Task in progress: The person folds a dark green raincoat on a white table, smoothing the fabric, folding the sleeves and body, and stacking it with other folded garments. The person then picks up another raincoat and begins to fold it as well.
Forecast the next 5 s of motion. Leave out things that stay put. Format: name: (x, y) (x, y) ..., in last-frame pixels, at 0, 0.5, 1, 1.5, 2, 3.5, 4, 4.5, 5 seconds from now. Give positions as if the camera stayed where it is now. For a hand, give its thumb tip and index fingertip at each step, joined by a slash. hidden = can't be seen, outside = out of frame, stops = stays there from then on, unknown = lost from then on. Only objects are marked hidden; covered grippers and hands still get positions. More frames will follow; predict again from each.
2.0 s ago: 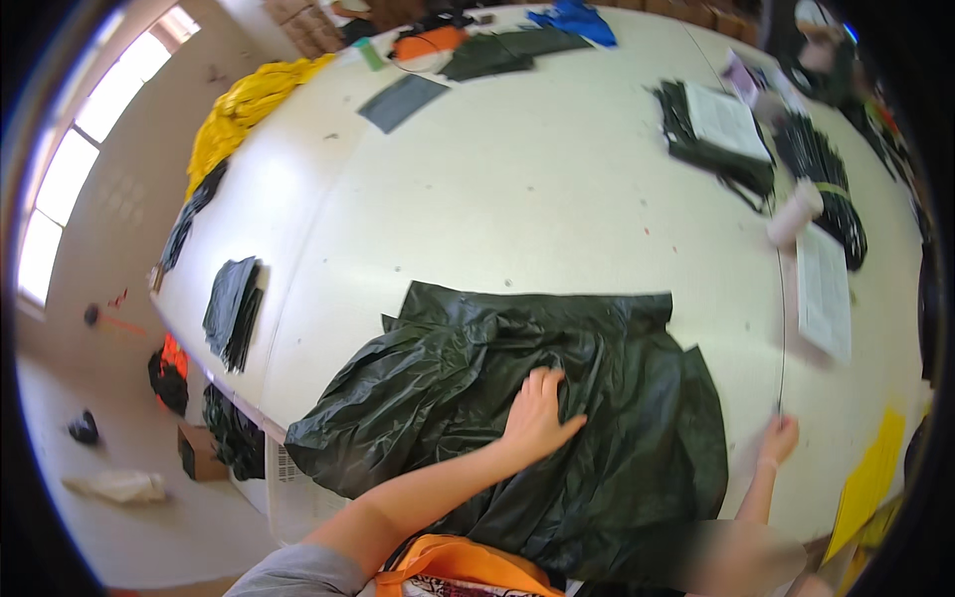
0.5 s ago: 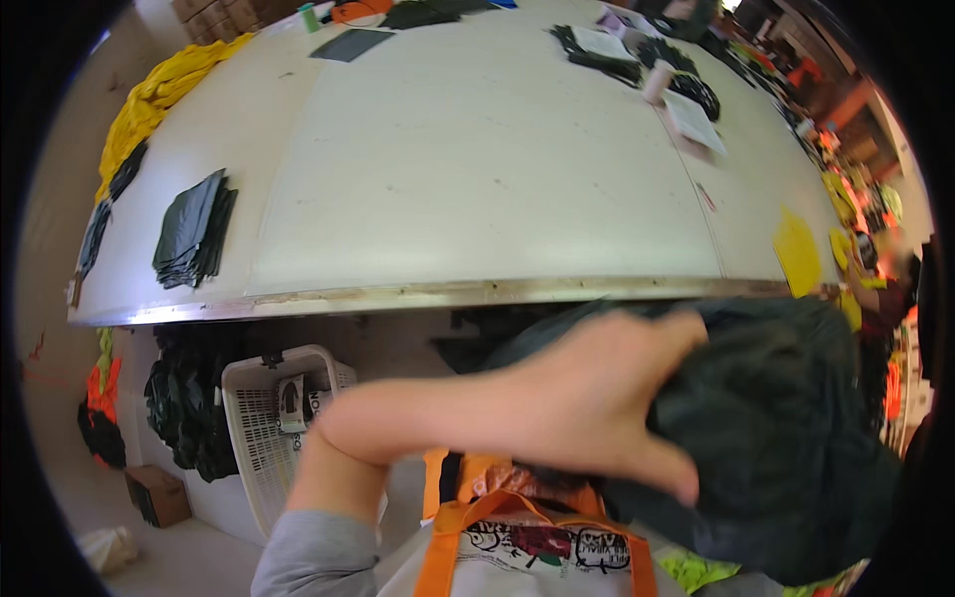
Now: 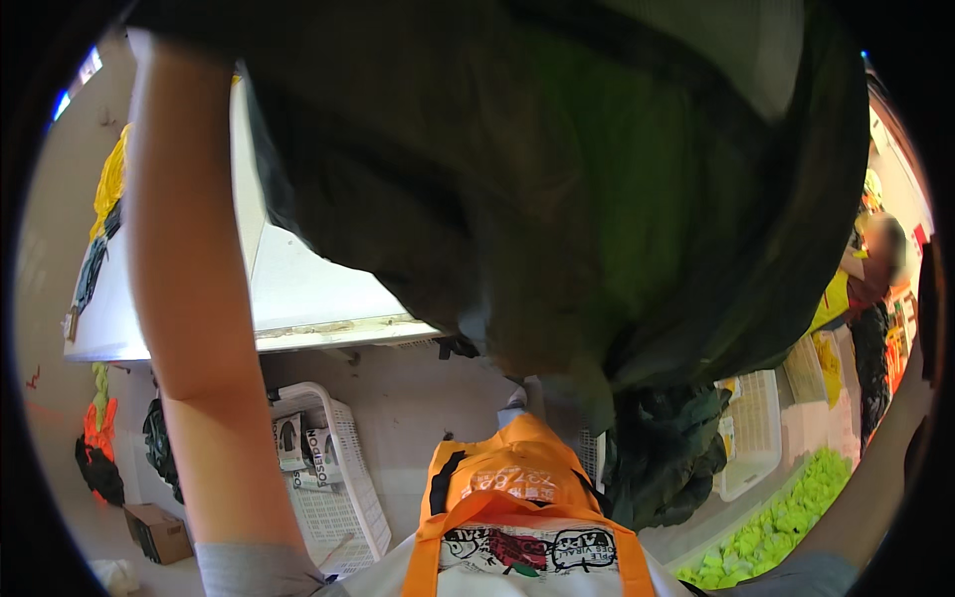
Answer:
dark green raincoat: (552, 194) (462, 188) (461, 272) (464, 274) (480, 257) (477, 241) (491, 245) stops
left hand: outside outside (439, 294)/(414, 266) (442, 291)/(415, 264) (421, 220)/(413, 208) (489, 276)/(495, 280) (508, 277)/(511, 284) stops

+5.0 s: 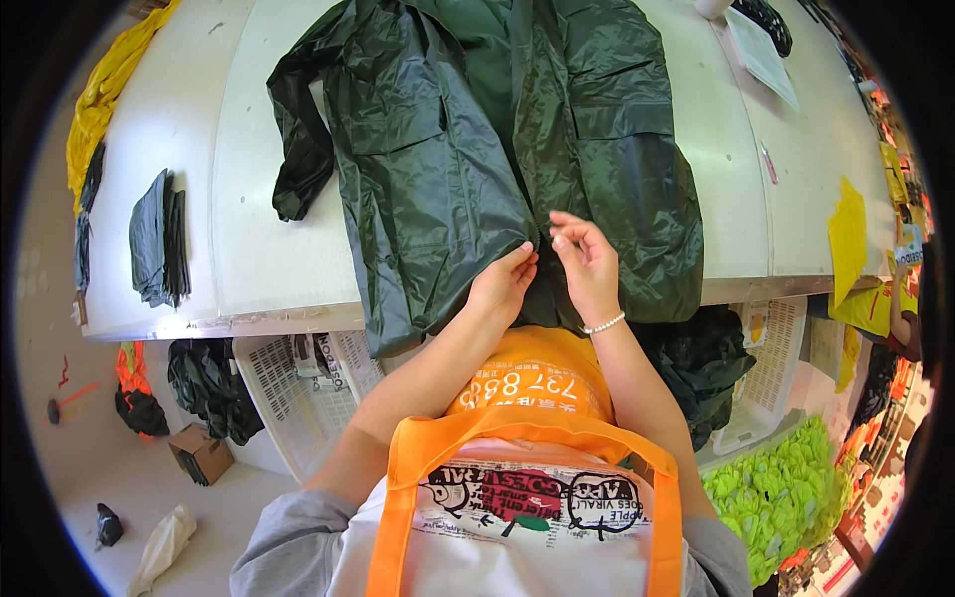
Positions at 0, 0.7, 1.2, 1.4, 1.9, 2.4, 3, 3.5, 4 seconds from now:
dark green raincoat: (507, 142) (504, 137) (482, 163) (489, 164) (493, 170) (493, 159) (495, 157) (497, 156) (498, 148)
small pink thread snips: (768, 164) (768, 164) (759, 163) (769, 158) (534, 189) (501, 177) (732, 159) (756, 197) (756, 197)
left hand: (524, 244)/(527, 247) (512, 191)/(511, 184) (483, 170)/(480, 166) (481, 165)/(481, 160) (480, 176)/(477, 173) (476, 171)/(475, 169) (343, 412)/(336, 426) (451, 273)/(478, 273) (453, 268)/(483, 274)
right hand: (560, 233)/(559, 233) (564, 154)/(557, 156) (768, 175)/(771, 176) (762, 163)/(763, 158) (524, 208)/(529, 190) (502, 194)/(507, 180) (724, 157)/(730, 156) (553, 211)/(551, 199) (471, 261)/(479, 263)

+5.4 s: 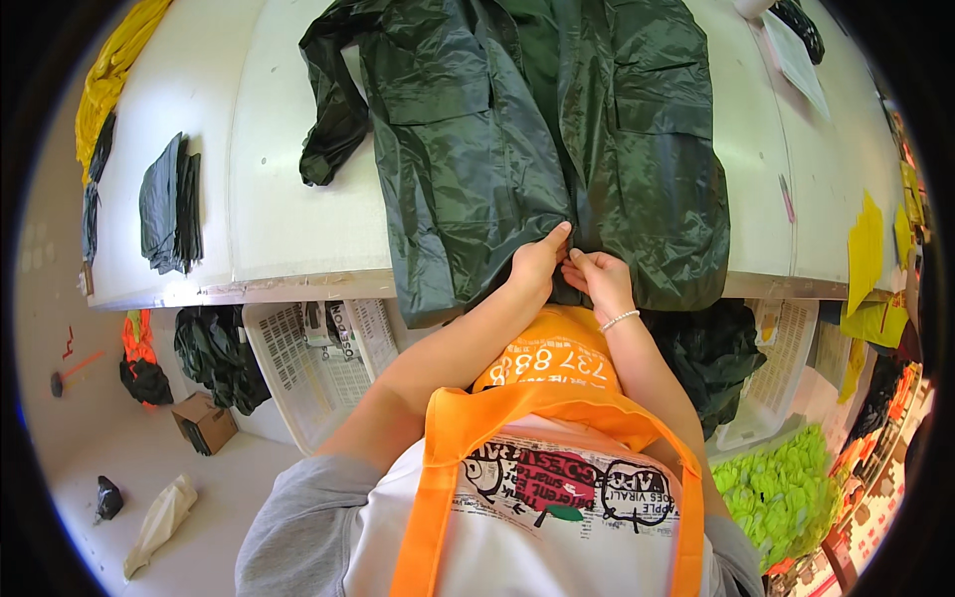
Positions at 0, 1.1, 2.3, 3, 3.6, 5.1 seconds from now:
dark green raincoat: (545, 127) (542, 138) (533, 119) (524, 152) (522, 146) (535, 139)
left hand: (567, 225)/(567, 232) (556, 234)/(561, 246) (589, 287)/(575, 287) (482, 188)/(492, 211) outside outside
right hand: (574, 248)/(572, 260) (576, 251)/(577, 258) (585, 202)/(588, 194) outside outside outside

